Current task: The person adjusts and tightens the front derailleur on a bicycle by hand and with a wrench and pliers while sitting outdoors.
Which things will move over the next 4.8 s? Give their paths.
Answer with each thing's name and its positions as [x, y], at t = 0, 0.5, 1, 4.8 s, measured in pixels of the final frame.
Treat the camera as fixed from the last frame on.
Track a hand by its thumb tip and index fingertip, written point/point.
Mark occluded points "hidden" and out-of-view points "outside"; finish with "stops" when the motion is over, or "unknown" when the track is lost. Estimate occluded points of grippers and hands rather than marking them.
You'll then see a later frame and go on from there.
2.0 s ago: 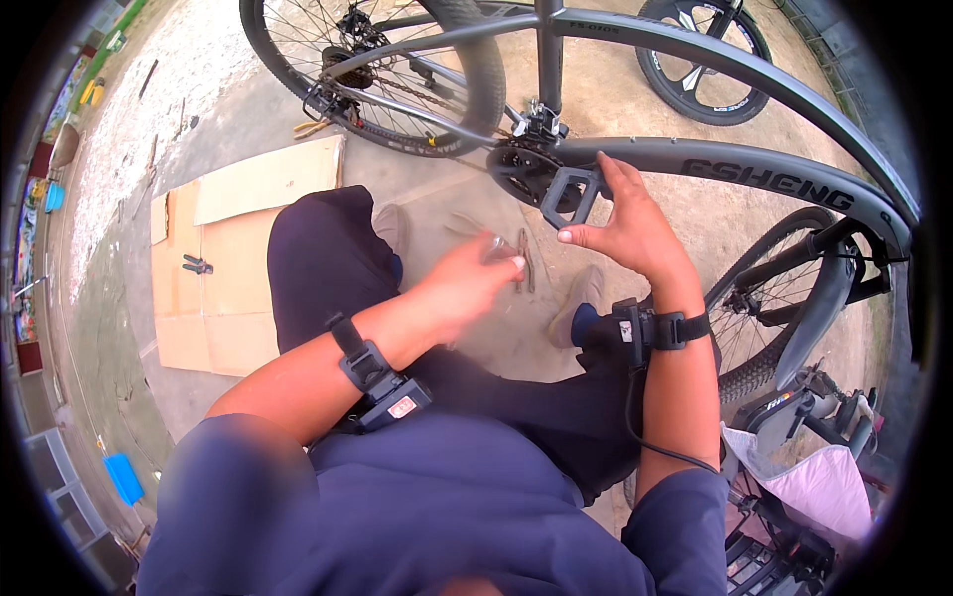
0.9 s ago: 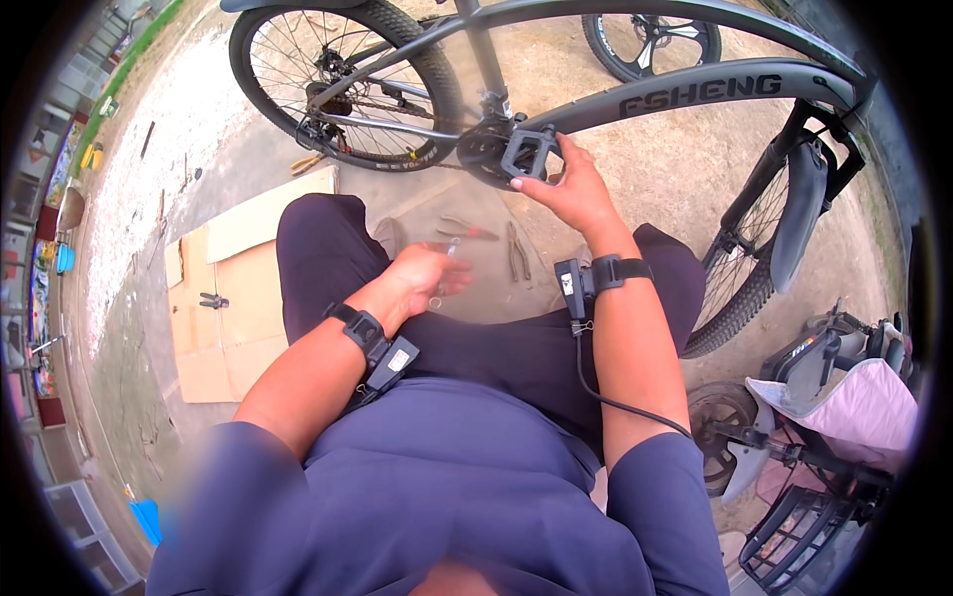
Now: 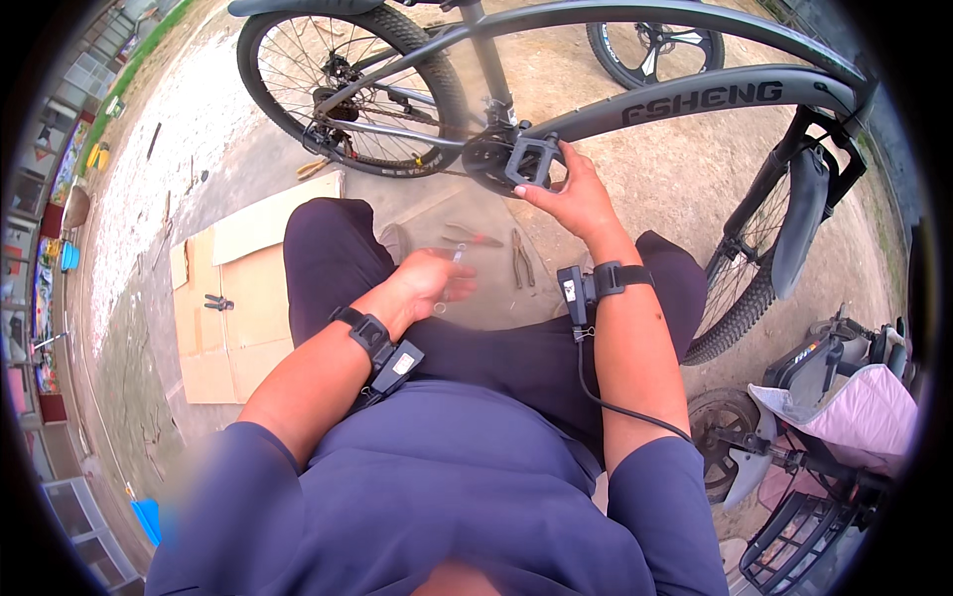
silver ring wrench: [450, 277] [451, 276] [452, 275] [360, 172]

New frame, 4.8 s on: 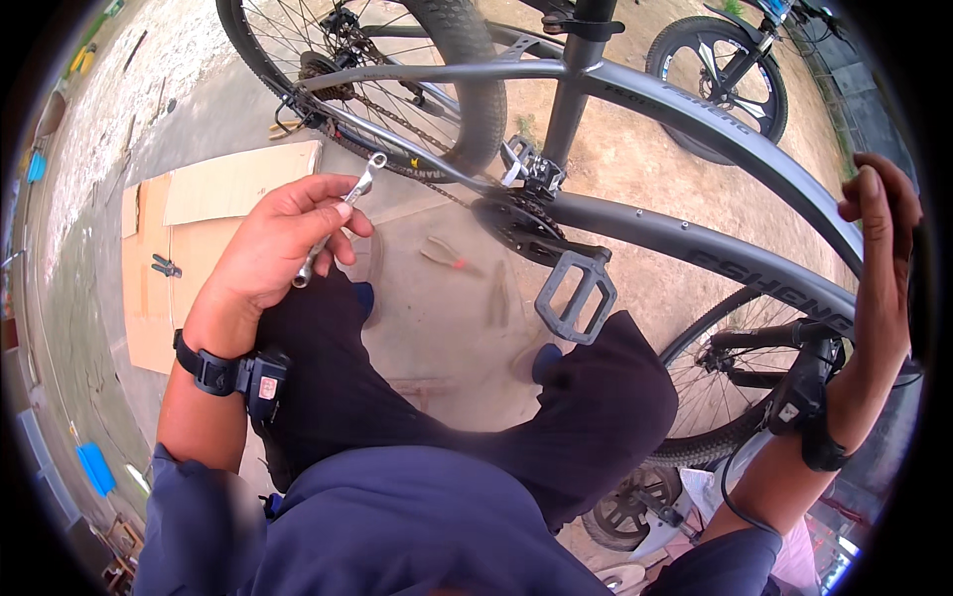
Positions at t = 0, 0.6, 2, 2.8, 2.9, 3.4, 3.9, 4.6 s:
left hand: [340, 209]/[356, 194] [302, 285]/[296, 283] [248, 219]/[243, 195] [261, 216]/[252, 196] [259, 217]/[251, 198] [253, 218]/[246, 199] [252, 215]/[246, 197] [239, 228]/[240, 204]

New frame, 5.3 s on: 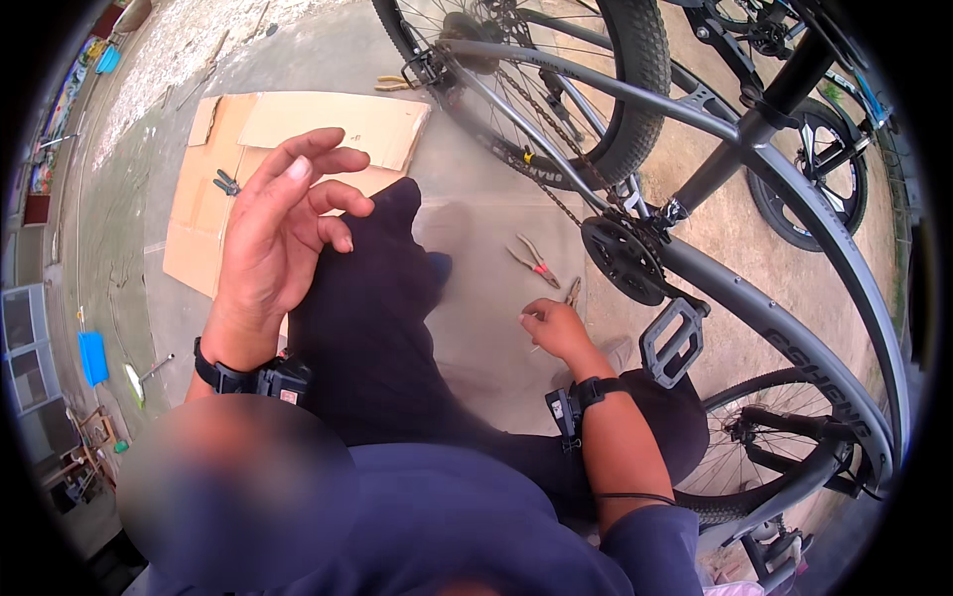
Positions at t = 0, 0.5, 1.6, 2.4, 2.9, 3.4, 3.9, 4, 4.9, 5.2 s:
red-handled pliers: [535, 264] [535, 264] [535, 264] [576, 376] [587, 273] [613, 251] [610, 242] [610, 241] [598, 248] [592, 250]
left hand: [295, 159]/[336, 134] [255, 153]/[276, 145] [337, 136]/[342, 138] [516, 429]/[539, 361] [570, 342]/[581, 309] [600, 307]/[605, 283] [581, 292]/[596, 279] [580, 289]/[595, 277] [573, 302]/[588, 281] [564, 305]/[580, 283]
right hand: [522, 320]/[528, 316] [530, 306]/[547, 298] [532, 281]/[536, 276] [604, 370]/[601, 368] [698, 251]/[707, 244] [672, 225]/[673, 226] [674, 233]/[679, 231] [677, 233]/[685, 229] [671, 186]/[685, 174] [670, 188]/[683, 172]

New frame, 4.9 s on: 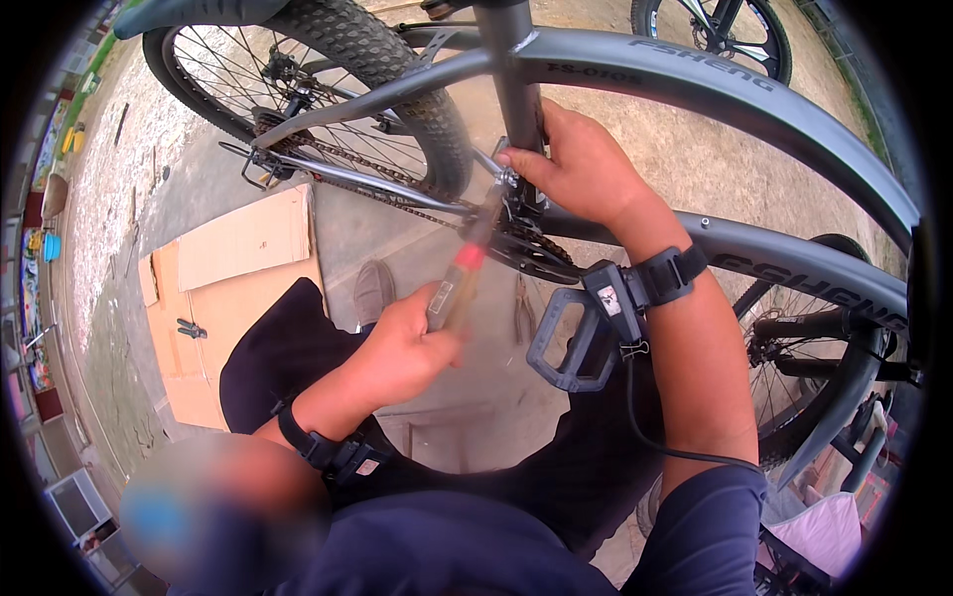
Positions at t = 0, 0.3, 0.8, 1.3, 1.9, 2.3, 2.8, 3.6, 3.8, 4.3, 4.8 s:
red-handled pliers: [466, 264] [466, 267] [477, 262] [481, 256] [492, 257] [495, 256] [497, 254] [499, 252] [502, 252] [493, 255] [480, 255]
left hand: [448, 340]/[470, 304] [448, 343]/[466, 308] [459, 321]/[469, 290] [467, 305]/[473, 274] [489, 305]/[491, 276] [496, 291]/[497, 263] [497, 282]/[500, 255] [497, 285]/[502, 255] [497, 284]/[502, 254] [487, 312]/[486, 278] [476, 325]/[476, 293]
right hand: [508, 154]/[527, 128] [508, 157]/[524, 127] [506, 153]/[529, 128] [531, 147]/[545, 121] [527, 137]/[544, 126] [534, 137]/[544, 133] [532, 137]/[543, 132] [537, 149]/[543, 131] [578, 210]/[587, 170] [550, 279]/[556, 244] [535, 182]/[576, 129]

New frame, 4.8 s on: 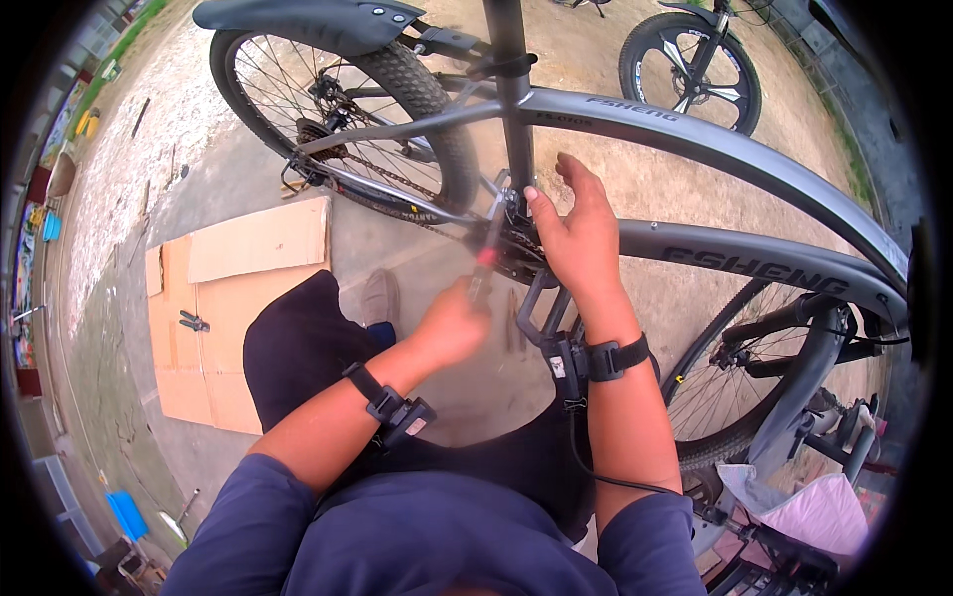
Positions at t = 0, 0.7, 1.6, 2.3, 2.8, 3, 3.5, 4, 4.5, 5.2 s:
red-handled pliers: [485, 259] [502, 261] hidden hidden hidden [510, 244] [499, 248] stops
left hand: [479, 314]/[481, 291] [497, 312]/[498, 304] [512, 291]/[512, 290] [529, 284]/[537, 268] [508, 291]/[514, 291] [504, 298]/[507, 299] [498, 298]/[498, 307] [496, 294]/[496, 305] [499, 296]/[497, 305] [494, 295]/[493, 292]
right hand: [535, 193]/[565, 158] [531, 207]/[541, 178] [95, 206]/[134, 108] [94, 196]/[141, 95] [258, 206]/[291, 112] [504, 171]/[520, 119] [698, 282]/[675, 264] [685, 281]/[665, 264] [682, 281]/[662, 266] [675, 281]/[653, 267]

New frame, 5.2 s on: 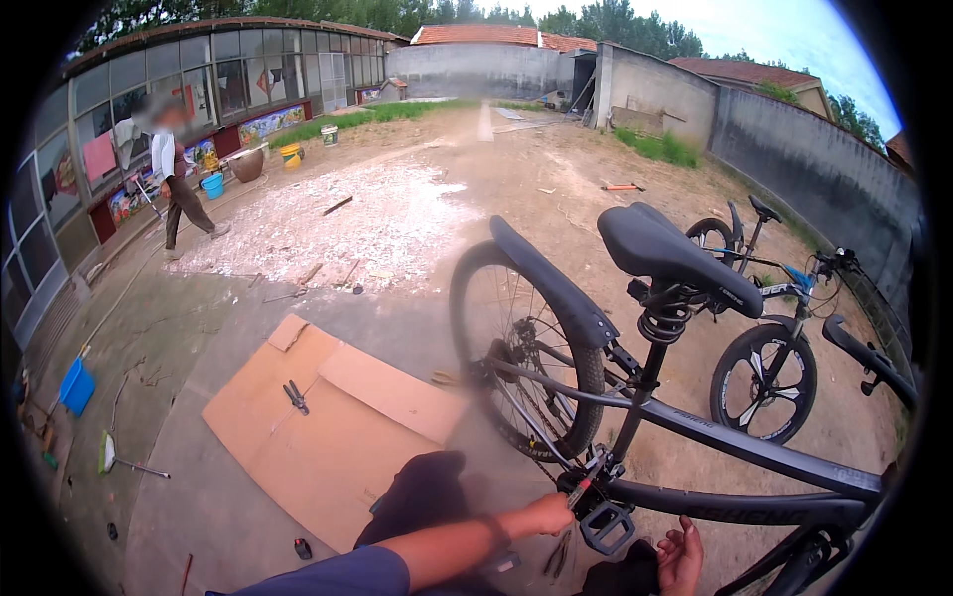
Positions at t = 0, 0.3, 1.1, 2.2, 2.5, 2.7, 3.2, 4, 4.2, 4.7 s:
right hand: [695, 529]/[683, 521] [694, 527]/[682, 518] [697, 526]/[686, 518] [697, 527]/[687, 518] [696, 527]/[687, 518] [696, 527]/[687, 518] [696, 527]/[686, 518] [581, 329]/[622, 224] [630, 443]/[648, 394] [676, 518]/[670, 512]

